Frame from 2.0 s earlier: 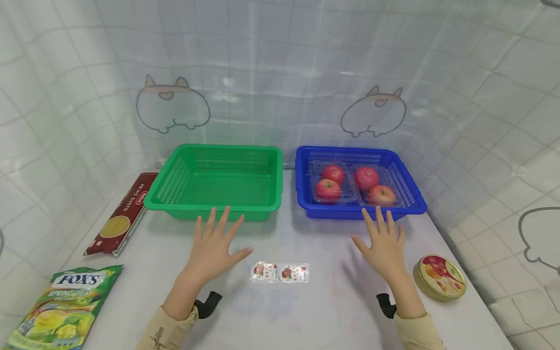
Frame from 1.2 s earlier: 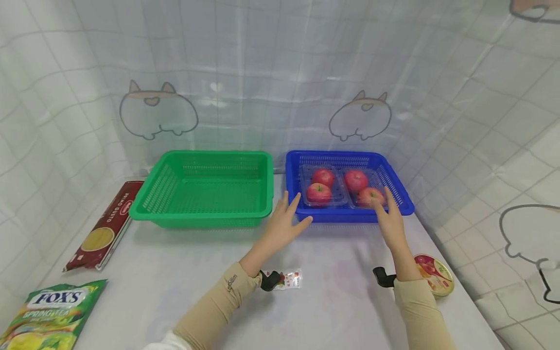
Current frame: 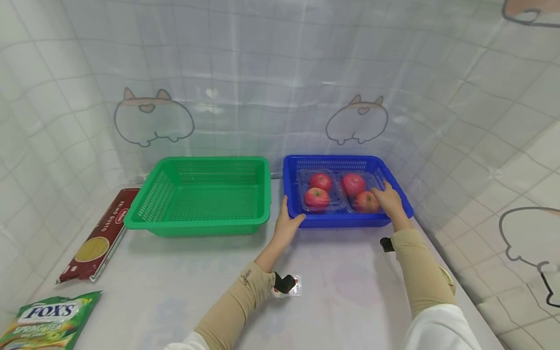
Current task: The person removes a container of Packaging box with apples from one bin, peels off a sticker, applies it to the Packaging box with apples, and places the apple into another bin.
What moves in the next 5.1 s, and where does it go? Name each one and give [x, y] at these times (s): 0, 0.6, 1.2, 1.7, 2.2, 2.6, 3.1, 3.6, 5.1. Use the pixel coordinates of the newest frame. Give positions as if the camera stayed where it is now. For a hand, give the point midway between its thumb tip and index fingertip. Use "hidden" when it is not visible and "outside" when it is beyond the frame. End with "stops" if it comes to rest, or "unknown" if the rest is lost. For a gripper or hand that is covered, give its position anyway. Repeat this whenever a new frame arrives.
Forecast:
clear plastic box of two apples: [361, 193] [359, 192] [358, 191] [357, 189] [361, 183] [360, 179] [356, 174] [344, 176] [310, 180]
right hand: [374, 184] [366, 190] [368, 191] [366, 188] [375, 182] [374, 179] [371, 176] [360, 178] [324, 191]

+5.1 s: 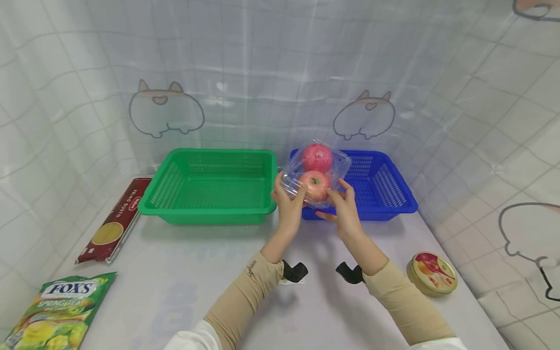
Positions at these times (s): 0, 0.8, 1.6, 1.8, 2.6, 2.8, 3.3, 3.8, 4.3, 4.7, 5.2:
clear plastic box of two apples: [316, 172] [303, 189] [295, 206] [293, 213] [289, 243] [288, 242] stops
white fruit label sticker: hidden hidden [264, 274] [264, 274] [264, 274] [264, 274] [264, 274] [264, 274] [264, 274] [268, 283] [276, 290]
left hand: [285, 177] [260, 177] [253, 196] [250, 204] [247, 242] [248, 243] [245, 241] [239, 244] [242, 272] [247, 286] [256, 293]
right hand: [329, 184] [337, 179] [324, 201] [322, 210] [316, 238] [313, 238] [307, 237] [310, 240] [316, 239] [317, 236] [279, 267]

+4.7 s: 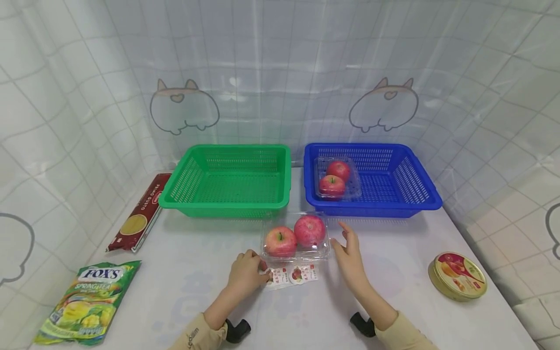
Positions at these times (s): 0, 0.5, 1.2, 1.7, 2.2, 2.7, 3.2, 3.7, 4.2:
white fruit label sticker: [277, 277] [283, 284] [280, 278] [284, 288] [296, 256] [293, 236] stops
clear sticker backing strip: [291, 276] [288, 285] [281, 283] [285, 292] [296, 297] stops
left hand: [259, 279] [266, 286] [270, 273] [269, 279] [263, 276] [275, 230] [278, 233] [283, 241] [282, 233]
right hand: [328, 233] [288, 262] [274, 278] [279, 286] [295, 246] [297, 230] [293, 235] stops

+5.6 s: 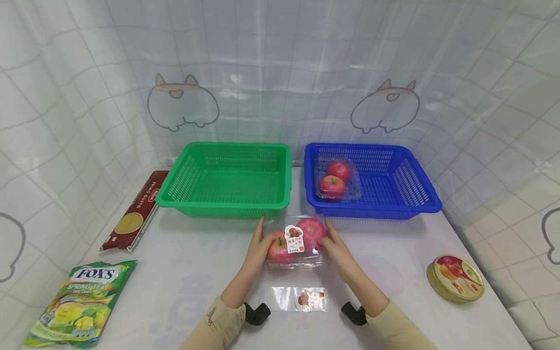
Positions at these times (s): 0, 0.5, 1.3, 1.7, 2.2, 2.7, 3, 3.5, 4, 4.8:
clear plastic box of two apples: [295, 242] [292, 244] [291, 232] [293, 228] [275, 205] [261, 187] [259, 180] [254, 172] [255, 169] [258, 180]
white fruit label sticker: [294, 239] [293, 242] [300, 224] [299, 218] [277, 196] [265, 179] [262, 172] [258, 163] [258, 161] [261, 170]
left hand: [261, 226] [253, 229] [249, 228] [251, 225] [236, 213] [227, 197] [223, 187] [191, 180] [156, 193] [158, 199]
right hand: [316, 231] [316, 231] [318, 195] [311, 187] [302, 182] [277, 190] [273, 183] [268, 174] [265, 170] [267, 175]

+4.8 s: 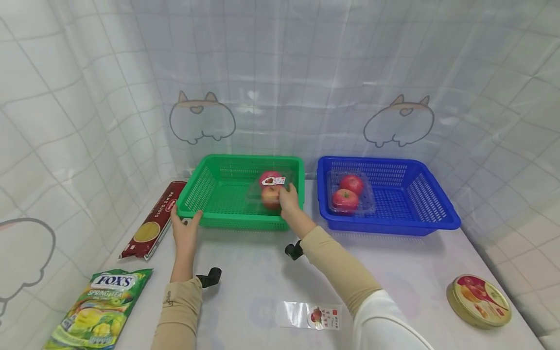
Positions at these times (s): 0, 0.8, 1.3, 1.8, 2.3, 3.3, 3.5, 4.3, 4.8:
left hand: [175, 207] [175, 207] [175, 206] [174, 205] [190, 200] [278, 190] [295, 192] [328, 203] [325, 206]
right hand: [279, 186] [280, 189] [279, 181] [293, 177] [313, 181] [345, 187] [352, 187] [367, 184] [358, 190]

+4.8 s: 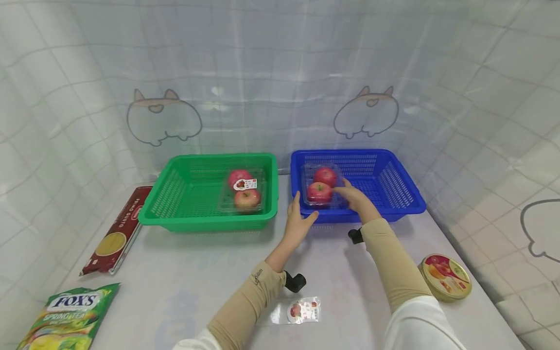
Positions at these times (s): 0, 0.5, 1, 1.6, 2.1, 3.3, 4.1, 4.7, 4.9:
clear plastic box of two apples: [323, 186] [324, 185] [327, 182] [327, 172] [310, 171] [285, 182] [282, 206] [283, 238] [285, 247]
left hand: [299, 202] [300, 202] [299, 202] [296, 186] [289, 181] [247, 183] [238, 196] [239, 232] [242, 242]
right hand: [332, 183] [336, 185] [342, 183] [343, 174] [326, 174] [326, 171] [309, 189] [309, 218] [310, 227]

